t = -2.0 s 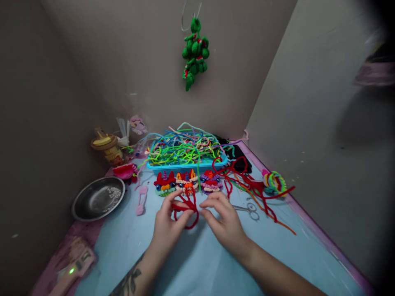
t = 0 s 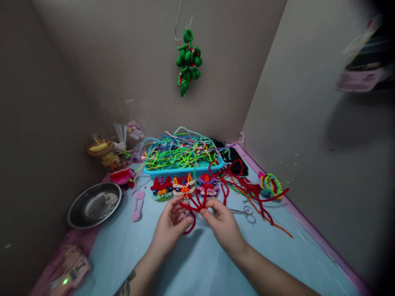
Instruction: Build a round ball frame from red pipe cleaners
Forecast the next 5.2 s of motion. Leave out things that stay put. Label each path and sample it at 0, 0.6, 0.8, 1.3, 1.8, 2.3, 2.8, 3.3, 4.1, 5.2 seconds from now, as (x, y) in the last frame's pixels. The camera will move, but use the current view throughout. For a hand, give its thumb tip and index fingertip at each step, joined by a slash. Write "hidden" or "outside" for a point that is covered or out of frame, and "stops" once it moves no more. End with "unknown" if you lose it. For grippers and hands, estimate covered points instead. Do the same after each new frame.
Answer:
red pipe cleaner spoke bundle: (197, 208) (196, 218) (196, 217) (194, 214) (192, 218) (197, 223) (184, 208) (182, 209) (196, 224) (193, 218)
left hand: (192, 216)/(184, 199) (172, 211)/(188, 206) (171, 210)/(182, 200) (192, 216)/(191, 217) (193, 221)/(190, 229) (197, 228)/(195, 232) (183, 209)/(182, 219) (183, 208)/(180, 218) (198, 226)/(196, 235) (188, 213)/(185, 199)
right hand: (202, 208)/(203, 213) (210, 219)/(198, 223) (208, 218)/(200, 220) (195, 214)/(198, 209) (199, 214)/(198, 206) (197, 210)/(198, 213) (200, 203)/(197, 199) (186, 227)/(189, 232) (200, 204)/(202, 212) (193, 221)/(199, 224)

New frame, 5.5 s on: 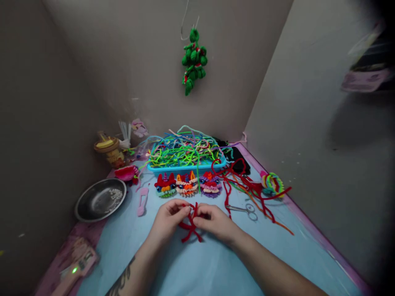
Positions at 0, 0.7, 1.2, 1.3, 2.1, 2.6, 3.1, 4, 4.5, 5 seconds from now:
red pipe cleaner spoke bundle: (193, 224) (196, 210) (194, 210) (193, 209) (189, 207) (189, 214) (187, 216) (190, 209) (186, 206) (183, 206)
left hand: (192, 208)/(189, 208) (195, 210)/(185, 194) (196, 212)/(184, 194) (195, 210)/(183, 194) (191, 204)/(180, 194) (191, 210)/(186, 197) (187, 210)/(187, 197) (190, 203)/(181, 197) (186, 201)/(178, 195) (183, 199)/(178, 196)
right hand: (192, 222)/(198, 225) (197, 201)/(203, 210) (195, 210)/(197, 213) (196, 210)/(198, 214) (194, 215)/(197, 218) (195, 219)/(196, 223) (204, 228)/(202, 230) (191, 219)/(190, 222) (190, 222)/(190, 227) (189, 227)/(189, 228)

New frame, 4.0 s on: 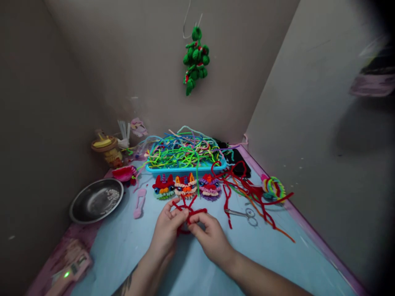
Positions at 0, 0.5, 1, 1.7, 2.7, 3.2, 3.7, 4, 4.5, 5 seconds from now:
red pipe cleaner spoke bundle: (188, 213) (184, 210) (181, 209) (188, 218) (197, 213) (201, 217) (203, 211) (198, 210) (192, 213) (190, 213)
left hand: (188, 207)/(179, 200) (184, 205)/(177, 198) (181, 203)/(176, 199) (187, 217)/(186, 200) (195, 218)/(198, 221) (194, 221)/(196, 228) (190, 217)/(193, 212) (192, 215)/(193, 206) (192, 211)/(191, 214) (190, 210)/(189, 221)
right hand: (189, 224)/(188, 227) (188, 228)/(188, 232) (187, 232)/(187, 234) (199, 217)/(196, 210) (199, 213)/(204, 219) (203, 214)/(197, 213) (207, 205)/(206, 207) (202, 210)/(202, 214) (195, 216)/(196, 222) (192, 225)/(191, 228)

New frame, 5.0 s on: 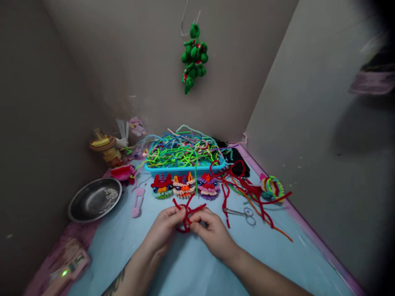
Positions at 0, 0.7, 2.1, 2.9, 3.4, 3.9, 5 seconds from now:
red pipe cleaner spoke bundle: (188, 212) (185, 211) (185, 213) (179, 209) (189, 219) (191, 212) (182, 210)
left hand: (187, 209)/(187, 220) (185, 209)/(181, 219) (186, 210)/(178, 206) (179, 207)/(170, 202) (185, 212)/(178, 202) (190, 212)/(183, 199) (181, 207)/(173, 196)
right hand: (190, 224)/(189, 227) (201, 211)/(199, 207) (189, 229)/(192, 234) (205, 200)/(197, 200) (191, 223)/(193, 227) (192, 217)/(193, 221) (199, 213)/(194, 210)

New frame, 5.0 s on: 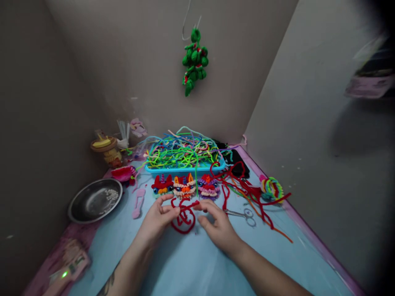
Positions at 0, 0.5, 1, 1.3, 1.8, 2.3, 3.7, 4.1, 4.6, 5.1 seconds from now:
red pipe cleaner spoke bundle: (183, 210) (188, 214) (187, 218) (188, 223) (187, 225) (189, 221) (190, 211) stops
left hand: (182, 207)/(174, 197) (186, 218)/(184, 202) (190, 221)/(184, 210) (188, 223)/(184, 213) (184, 226)/(184, 213) (187, 224)/(181, 211) (191, 216)/(177, 194) (188, 216)/(179, 195) (190, 213)/(180, 195) (185, 208)/(178, 194)
right hand: (200, 214)/(195, 211) (191, 223)/(189, 225) (191, 225)/(192, 233) (190, 227)/(193, 235) (203, 229)/(199, 234) (213, 216)/(202, 219) (198, 212)/(196, 214) (198, 211)/(197, 214) (197, 212)/(196, 216) (199, 215)/(194, 215)

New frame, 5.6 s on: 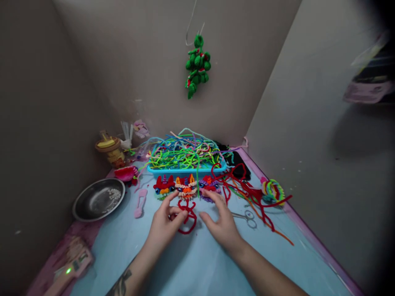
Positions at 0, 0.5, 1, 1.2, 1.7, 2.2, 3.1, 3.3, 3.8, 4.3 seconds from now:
red pipe cleaner spoke bundle: (188, 210) (190, 211) (187, 209) (188, 212) (190, 215) (202, 208) (197, 212) (202, 209) (195, 225) (192, 233)
red pipe cleaner ring: (185, 220) (185, 220) (185, 220) (185, 220) (185, 220) (184, 221) (183, 217) (182, 212) (190, 224) (188, 233)
left hand: (188, 209)/(179, 193) (183, 203)/(179, 194) (180, 205)/(181, 200) (184, 210)/(181, 207) (193, 225)/(192, 223) (177, 216)/(175, 215) (180, 207)/(182, 205) (176, 205)/(180, 202) (190, 216)/(192, 217) (195, 221)/(192, 231)
right hand: (203, 210)/(201, 199) (202, 214)/(198, 215) (201, 221)/(195, 216) (200, 227)/(196, 217) (196, 225)/(190, 223) (204, 214)/(202, 214) (203, 218)/(197, 218) (201, 217)/(202, 220) (192, 220)/(196, 228) (190, 233)/(196, 242)

